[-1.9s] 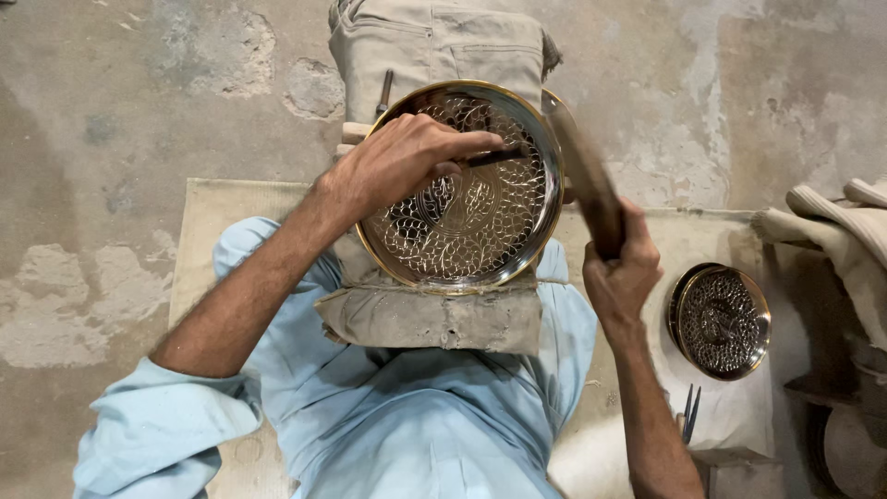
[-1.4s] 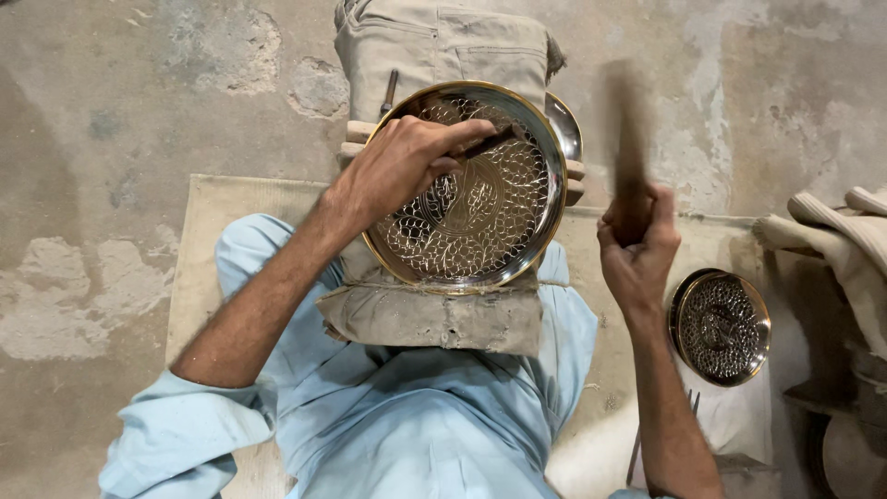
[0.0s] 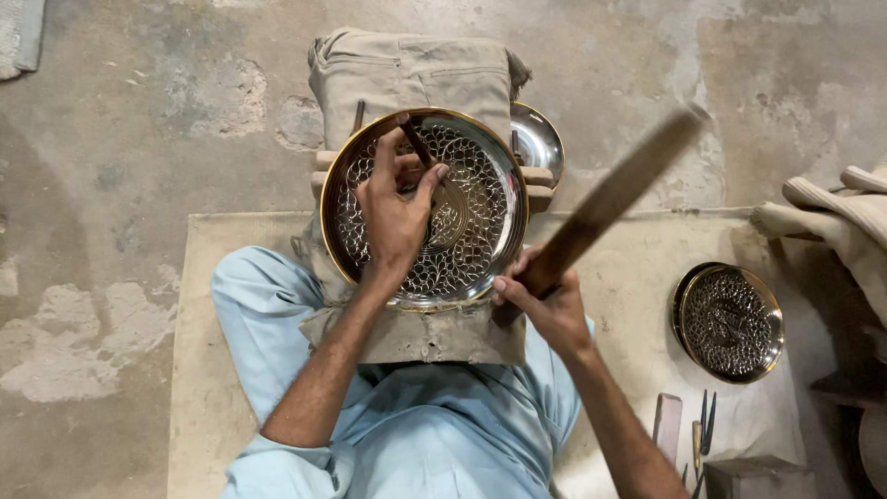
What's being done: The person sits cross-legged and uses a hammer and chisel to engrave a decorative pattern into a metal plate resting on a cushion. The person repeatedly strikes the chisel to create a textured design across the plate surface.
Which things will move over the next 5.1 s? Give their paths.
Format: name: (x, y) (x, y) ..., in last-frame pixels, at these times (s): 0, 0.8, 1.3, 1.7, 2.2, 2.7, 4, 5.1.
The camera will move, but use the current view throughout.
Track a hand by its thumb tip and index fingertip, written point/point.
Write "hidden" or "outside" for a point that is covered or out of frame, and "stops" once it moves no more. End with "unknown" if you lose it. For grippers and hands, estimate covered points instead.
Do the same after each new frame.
wooden mallet stick: (599, 212) (532, 71) (519, 62) (586, 78) (589, 81) (579, 71) (624, 166) (583, 218)
dark metal chisel: (419, 146) (413, 146) (410, 146) (417, 147) (420, 141) (424, 143) (496, 167) (499, 179)
left hand: (440, 167)/(415, 129) (436, 165)/(406, 128) (433, 161)/(407, 131) (434, 160)/(407, 127) (439, 161)/(414, 128) (443, 167)/(415, 126) (471, 190)/(503, 152) (469, 184)/(511, 162)
right hand: (501, 282)/(517, 266) (590, 104)/(557, 40) (558, 68)/(519, 33) (555, 78)/(506, 44) (588, 81)/(544, 46) (616, 99)/(581, 29) (615, 232)/(653, 171) (601, 271)/(626, 219)

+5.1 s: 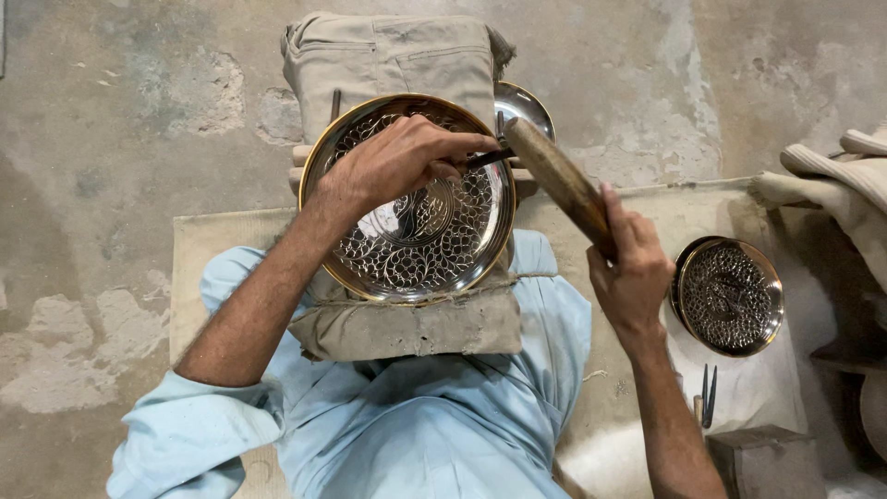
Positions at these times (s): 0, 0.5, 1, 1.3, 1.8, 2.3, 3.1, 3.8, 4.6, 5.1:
wooden mallet stick: (571, 194) (578, 153) (584, 110) (588, 115) (602, 124) (601, 89) (510, 58) (511, 70) (571, 98) (560, 98)
dark metal chisel: (484, 159) (468, 134) (425, 129) (438, 130) (470, 139) (444, 125) (404, 140) (405, 143) (409, 151) (411, 153)
left hand: (454, 167)/(494, 142) (450, 161)/(468, 120) (429, 149)/(424, 113) (436, 154)/(437, 118) (449, 170)/(467, 127) (439, 156)/(441, 112) (421, 160)/(396, 127) (419, 161)/(397, 128) (427, 170)/(399, 137) (430, 165)/(405, 139)
right hand: (593, 247)/(613, 192) (613, 203)/(615, 138) (608, 131)/(571, 68) (622, 144)/(585, 77) (614, 187)/(619, 115) (625, 148)/(614, 83) (584, 91)/(535, 32) (576, 92)/(521, 42) (566, 93)/(503, 65) (566, 98)/(503, 57)

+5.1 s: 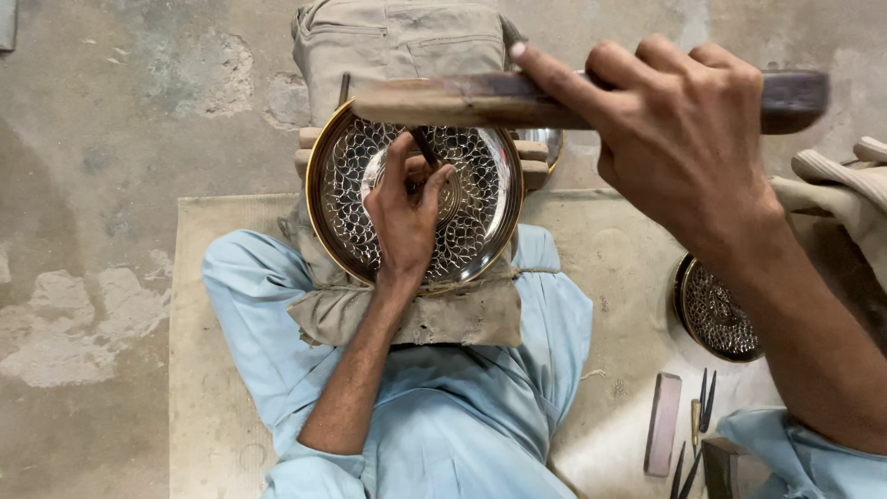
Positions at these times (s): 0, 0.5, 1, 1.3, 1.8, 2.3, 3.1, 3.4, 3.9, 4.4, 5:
wooden mallet stick: (589, 103) (570, 100) (552, 93) (561, 101) (604, 164) (597, 203) (534, 143) (542, 163) (540, 102) (514, 89) (588, 133)
dark metal chisel: (425, 148) (425, 147) (428, 148) (431, 147) (457, 160) (360, 160) (393, 157) (405, 159) (408, 156) (399, 153) (438, 165)
large engraved gold-rimmed metal plate: (414, 186) (414, 186) (414, 186) (414, 186) (414, 186) (439, 196) (418, 193) (408, 194) stops
left hand: (444, 162)/(420, 134) (445, 165)/(423, 133) (444, 166)/(426, 134) (448, 169)/(429, 137) (455, 178)/(457, 144) (390, 186)/(361, 145) (409, 181)/(391, 133) (416, 184)/(404, 138) (411, 176)/(406, 137) (410, 177)/(393, 137) (422, 195)/(440, 149)
right hand: (594, 102)/(532, 56) (604, 103)/(553, 53) (611, 118)/(558, 57) (613, 127)/(574, 64) (630, 174)/(599, 127) (518, 260)/(533, 247) (520, 208)/(537, 183) (534, 221)/(558, 167) (568, 178)/(569, 100) (569, 153)/(540, 87) (573, 207)/(589, 149)

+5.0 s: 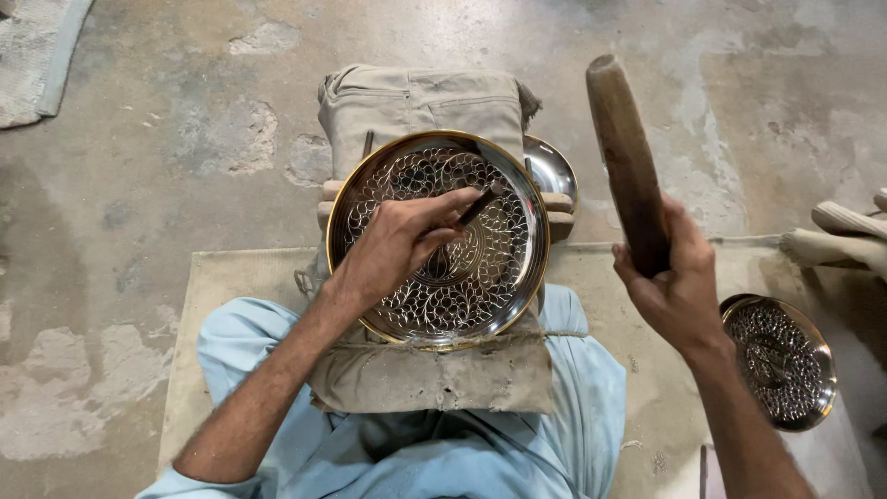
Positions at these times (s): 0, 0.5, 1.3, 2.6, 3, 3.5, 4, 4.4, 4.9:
wooden mallet stick: (632, 173) (602, 253) (608, 176) (619, 245) (620, 264) (598, 273) (604, 286) (590, 244) (701, 288)
dark metal chisel: (475, 208) (494, 223) (444, 199) (493, 223) (495, 214) (509, 246) (509, 250) (505, 218) (447, 196)
left hand: (457, 239)/(478, 192) (464, 247)/(499, 211) (443, 225)/(442, 183) (469, 249)/(500, 207) (469, 237)/(504, 199) (468, 253)/(523, 237) (467, 245)/(509, 234) (468, 239)/(508, 205) (450, 226)/(445, 174)
right hand: (618, 250)/(635, 189) (602, 294)/(618, 257) (636, 204)/(613, 149) (615, 277)/(637, 234) (615, 318)/(642, 263) (592, 319)/(626, 277) (587, 316)/(614, 285) (611, 297)/(626, 245) (551, 333)/(565, 316)

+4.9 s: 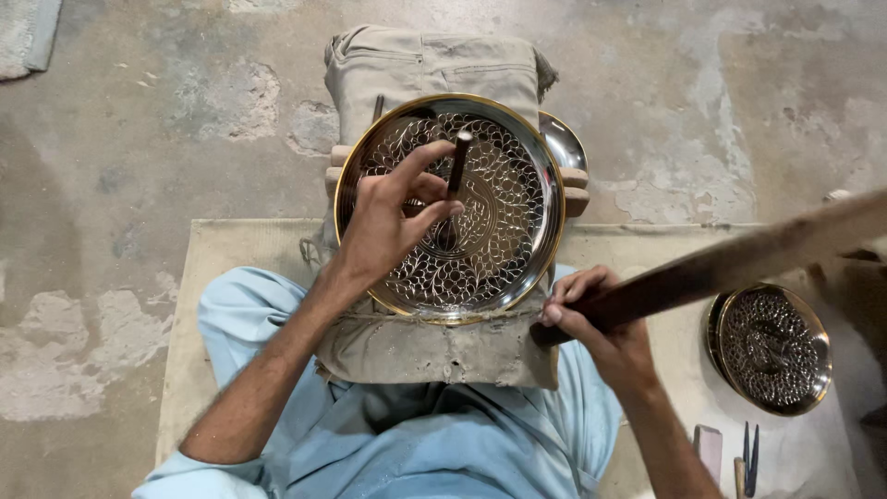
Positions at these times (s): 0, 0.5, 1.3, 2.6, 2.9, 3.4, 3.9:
wooden mallet stick: (714, 270) (634, 196) (633, 151) (617, 155) (602, 170) (588, 201) (604, 270)
dark metal chisel: (457, 168) (475, 163) (493, 176) (488, 176) (487, 175) (498, 186) (516, 229)
left hand: (458, 200)/(456, 144) (464, 203)/(474, 149) (468, 208)/(493, 157) (466, 206)/(487, 161) (468, 211)/(485, 165) (469, 219)/(499, 168) (472, 223)/(516, 217)
right hand: (557, 312)/(572, 296) (603, 272)/(631, 225) (612, 238)/(655, 177) (631, 228)/(646, 151) (626, 238)/(644, 164) (631, 260)/(640, 203) (589, 296)/(614, 276)

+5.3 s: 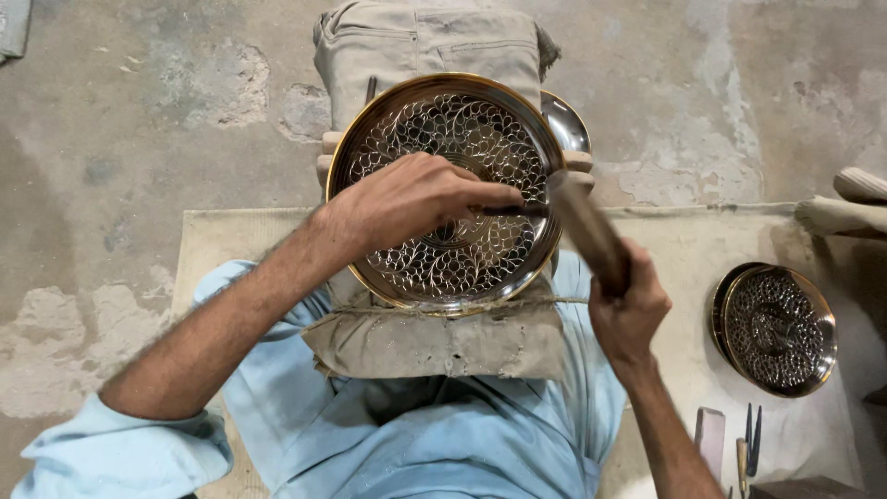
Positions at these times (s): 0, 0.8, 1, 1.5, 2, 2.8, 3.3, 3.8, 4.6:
wooden mallet stick: (592, 236) (604, 170) (601, 195) (629, 195) (586, 170) (616, 153) (603, 154) (596, 168) (664, 123)
dark metal chisel: (513, 209) (477, 169) (495, 184) (499, 195) (459, 170) (478, 175) (470, 163) (471, 172) (484, 173)
left hand: (465, 211)/(518, 195) (460, 196)/(475, 152) (467, 212)/(495, 165) (463, 218)/(504, 179) (450, 202)/(456, 150) (451, 210)/(476, 159) (455, 198)/(468, 148) (458, 198)/(474, 148) (462, 206)/(480, 154)
right hand: (598, 275)/(616, 252) (638, 232)/(646, 160) (618, 260)/(638, 200) (622, 258)/(654, 212) (644, 219)/(638, 136) (635, 221)/(645, 167) (630, 228)/(645, 160) (645, 212)/(633, 142) (656, 214)/(687, 143)

